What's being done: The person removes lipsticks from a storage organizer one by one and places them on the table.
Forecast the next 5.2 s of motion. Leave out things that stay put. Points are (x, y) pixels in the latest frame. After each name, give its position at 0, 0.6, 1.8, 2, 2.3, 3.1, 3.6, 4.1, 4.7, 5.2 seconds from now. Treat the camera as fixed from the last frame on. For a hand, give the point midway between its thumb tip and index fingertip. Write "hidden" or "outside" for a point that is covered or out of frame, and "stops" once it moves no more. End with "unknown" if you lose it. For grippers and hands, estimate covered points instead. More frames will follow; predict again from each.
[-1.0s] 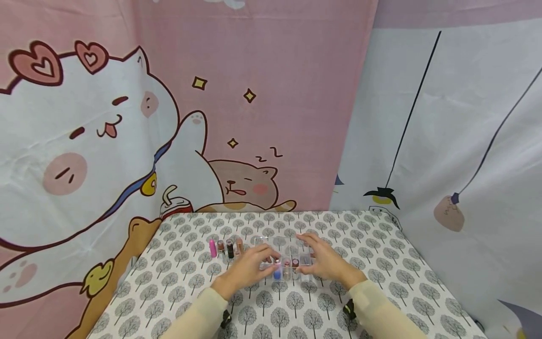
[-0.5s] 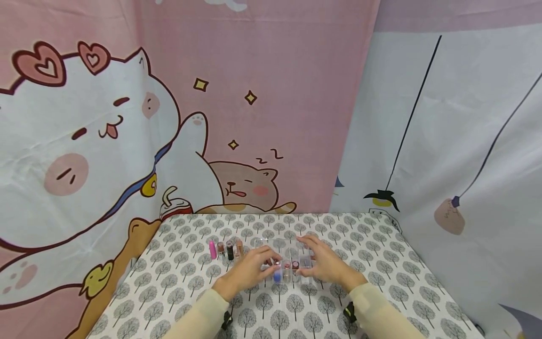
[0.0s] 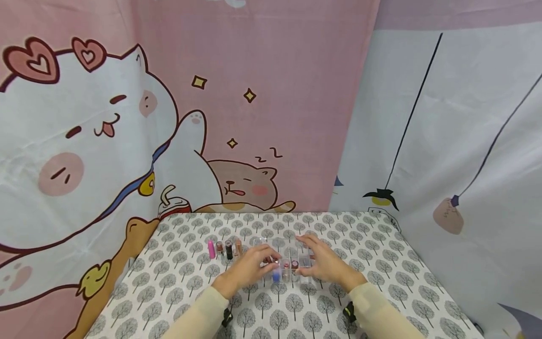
pink and blue gradient lipstick: (276, 271) (275, 272) (275, 262) (274, 261) (270, 260) (259, 257) (253, 257) (245, 259) (236, 264) (232, 265)
left hand: (286, 264) (285, 264) (282, 257) (280, 255) (277, 254) (266, 251) (258, 251) (250, 254) (243, 259) (237, 258)

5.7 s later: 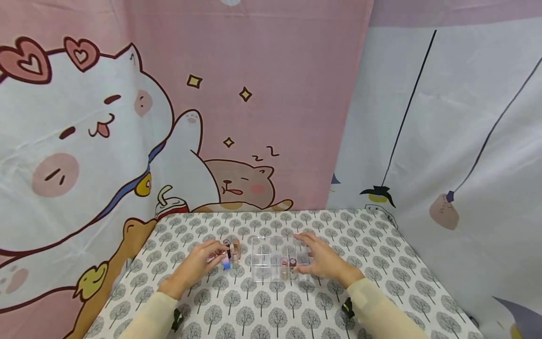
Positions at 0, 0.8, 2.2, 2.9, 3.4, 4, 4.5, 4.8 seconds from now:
left hand: (232, 255) (231, 254) (251, 249) (272, 255) (285, 261) (294, 263) stops

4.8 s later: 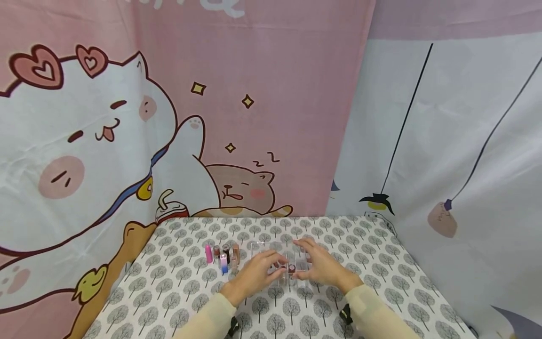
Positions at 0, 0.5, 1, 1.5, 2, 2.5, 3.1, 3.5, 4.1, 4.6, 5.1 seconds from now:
pink and gold lipstick: (283, 273) (282, 269) (279, 265) (269, 262) (257, 260) (247, 258) (234, 263) (221, 262) (216, 261) stops
left hand: (293, 268) (291, 263) (288, 259) (277, 256) (266, 255) (255, 254) (239, 257) (227, 260) (221, 258) stops

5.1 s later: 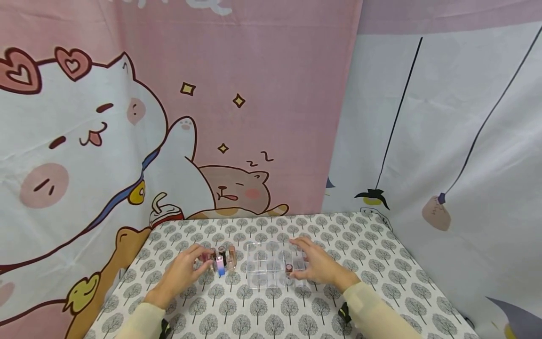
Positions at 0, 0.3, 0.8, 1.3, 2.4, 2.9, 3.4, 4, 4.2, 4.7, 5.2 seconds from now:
left hand: (217, 260) (219, 257) (230, 253) (244, 253) (282, 260) (291, 264) (295, 268) stops

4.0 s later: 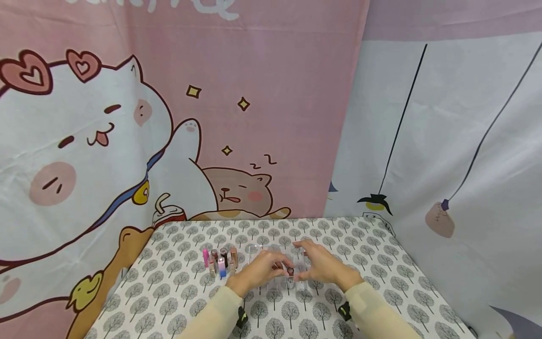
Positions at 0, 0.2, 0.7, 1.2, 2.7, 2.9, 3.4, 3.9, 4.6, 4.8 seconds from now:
dark red lipstick with clear cap: (290, 271) (291, 271) (290, 270) (289, 268) (264, 249) (259, 247) (245, 245) (232, 245) (212, 244) (206, 244)
left hand: (297, 271) (297, 272) (296, 271) (297, 268) (275, 250) (270, 248) (255, 246) (242, 245) (222, 245) (216, 245)

